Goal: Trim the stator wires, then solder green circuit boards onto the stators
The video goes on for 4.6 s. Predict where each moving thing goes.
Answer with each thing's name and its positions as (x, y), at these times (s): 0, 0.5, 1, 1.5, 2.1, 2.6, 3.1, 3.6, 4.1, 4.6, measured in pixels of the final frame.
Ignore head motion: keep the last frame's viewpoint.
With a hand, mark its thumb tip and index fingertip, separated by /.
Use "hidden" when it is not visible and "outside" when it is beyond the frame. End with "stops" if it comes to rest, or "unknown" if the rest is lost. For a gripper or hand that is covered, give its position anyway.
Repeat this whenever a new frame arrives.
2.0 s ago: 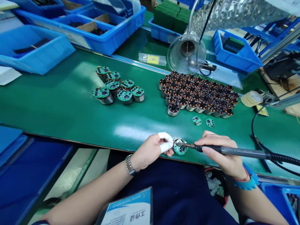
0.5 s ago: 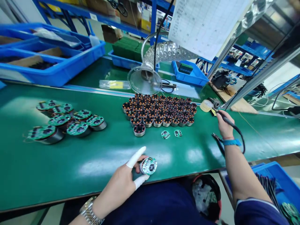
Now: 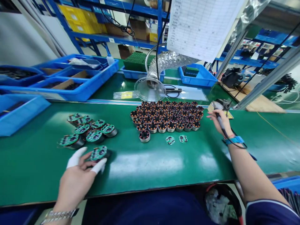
soldering iron: (220, 122) (214, 142) (190, 145) (186, 167) (183, 173) (183, 182) (183, 182) (159, 176) (154, 173) (159, 177)
stator with green board attached: (100, 154) (89, 148) stops
copper-wound stator: (196, 126) (201, 136) (169, 163) (166, 165) (150, 170) (150, 170) (150, 170) (149, 172) stops
round green circuit board: (183, 139) (183, 139) (182, 140) (179, 163) (176, 167) (174, 174) (172, 175) (150, 170) stops
left hand: (107, 158)/(88, 146) (101, 162)/(82, 151) (156, 178)/(159, 160) (164, 172)/(165, 155) (142, 184)/(143, 176) (135, 180)/(140, 175) (142, 173)/(145, 163) (142, 171)/(143, 170) (146, 169)/(146, 170) (144, 167)/(145, 169)
right hand: (212, 117)/(212, 111) (206, 140)/(205, 133) (186, 146)/(182, 138) (183, 170)/(176, 162) (175, 177)/(174, 166) (174, 184)/(172, 172) (175, 184)/(172, 172) (155, 179)/(144, 171) (148, 172)/(140, 165) (151, 173)/(144, 171)

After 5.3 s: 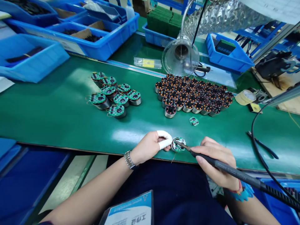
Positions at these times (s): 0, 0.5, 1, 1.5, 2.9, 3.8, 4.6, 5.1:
soldering iron: (220, 165) (218, 165) (196, 154) (194, 148) (223, 176) (222, 178) (193, 147) (196, 153)
left hand: (174, 142)/(173, 144) (174, 142)/(173, 143) (174, 141)/(173, 143) (170, 139)/(169, 138) (169, 145)/(171, 146) (169, 145)/(172, 146) (168, 147)/(172, 144) (175, 152)/(175, 153)
right hand: (199, 158)/(191, 151) (197, 158)/(189, 151) (182, 153)/(181, 139) (183, 150)/(179, 137) (202, 166)/(193, 158) (199, 168)/(190, 162) (181, 151)/(177, 137) (180, 155)/(182, 141)

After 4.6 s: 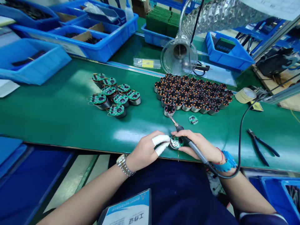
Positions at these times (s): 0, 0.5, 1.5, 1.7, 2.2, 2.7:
soldering iron: (191, 144) (194, 151) (187, 153) (203, 154) (221, 153) (218, 152)
left hand: (167, 145)/(171, 142) (174, 150)/(174, 151) (174, 144)/(173, 146) stops
right hand: (180, 149)/(175, 135) (179, 153)/(180, 139) (179, 147)/(172, 143) (188, 148)/(184, 141) (201, 153)/(193, 148) (198, 151)/(190, 147)

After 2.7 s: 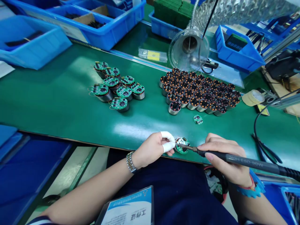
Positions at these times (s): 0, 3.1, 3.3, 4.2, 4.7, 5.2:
soldering iron: (230, 159) (283, 121) (267, 114) (202, 136) (209, 153) (209, 157)
copper-wound stator: (182, 146) (125, 83) stops
round green circuit board: (182, 145) (124, 79) stops
copper-wound stator: (175, 108) (175, 108) (175, 108) (177, 113) (177, 138) (183, 141)
round green circuit board: (198, 119) (198, 119) (198, 119) (197, 130) (202, 145) (200, 149)
left hand: (177, 145)/(175, 147) (141, 122)/(148, 109) (140, 129)/(140, 117) (177, 120)/(173, 110) (173, 145)/(172, 132) (175, 146)/(177, 144)
right hand: (206, 155)/(198, 150) (274, 110)/(275, 106) (265, 104)/(263, 102) (198, 135)/(196, 128) (203, 151)/(201, 142) (202, 155)/(201, 146)

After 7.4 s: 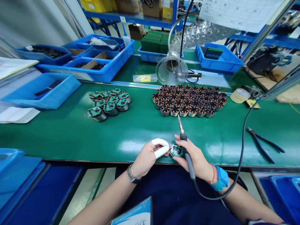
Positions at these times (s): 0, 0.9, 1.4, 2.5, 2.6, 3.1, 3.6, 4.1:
left hand: (169, 148)/(168, 149) (173, 149)/(170, 149) (175, 150)/(171, 150) (174, 150)/(171, 150) (174, 150)/(171, 150) (175, 151)/(171, 151) (171, 153)/(171, 151) (167, 154)/(172, 154)

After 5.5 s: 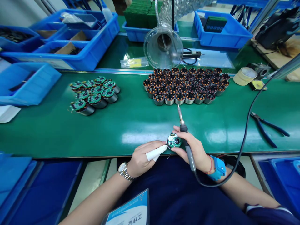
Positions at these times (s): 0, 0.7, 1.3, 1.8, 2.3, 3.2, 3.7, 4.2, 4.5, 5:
soldering iron: (188, 148) (188, 147) (195, 142) (189, 149) (183, 145) (212, 154) (208, 155) (209, 152) (189, 147) (189, 145)
round green circuit board: (174, 141) (174, 140) (179, 137) (173, 142) stops
left hand: (160, 152)/(169, 147) (158, 155)/(166, 146) (163, 150)/(163, 146) (163, 145)/(163, 146) (170, 141)/(168, 143) (168, 139)/(167, 141) (168, 138)/(167, 141) (168, 138)/(167, 141) (168, 138)/(167, 141) (165, 142)/(166, 144)
right hand: (174, 150)/(175, 135) (174, 150)/(175, 135) (179, 146)/(182, 130) (176, 152)/(174, 136) (173, 142)/(166, 136) (194, 149)/(184, 142) (191, 152)/(180, 147) (193, 149)/(184, 139) (177, 151)/(173, 134) (179, 149)/(172, 138)

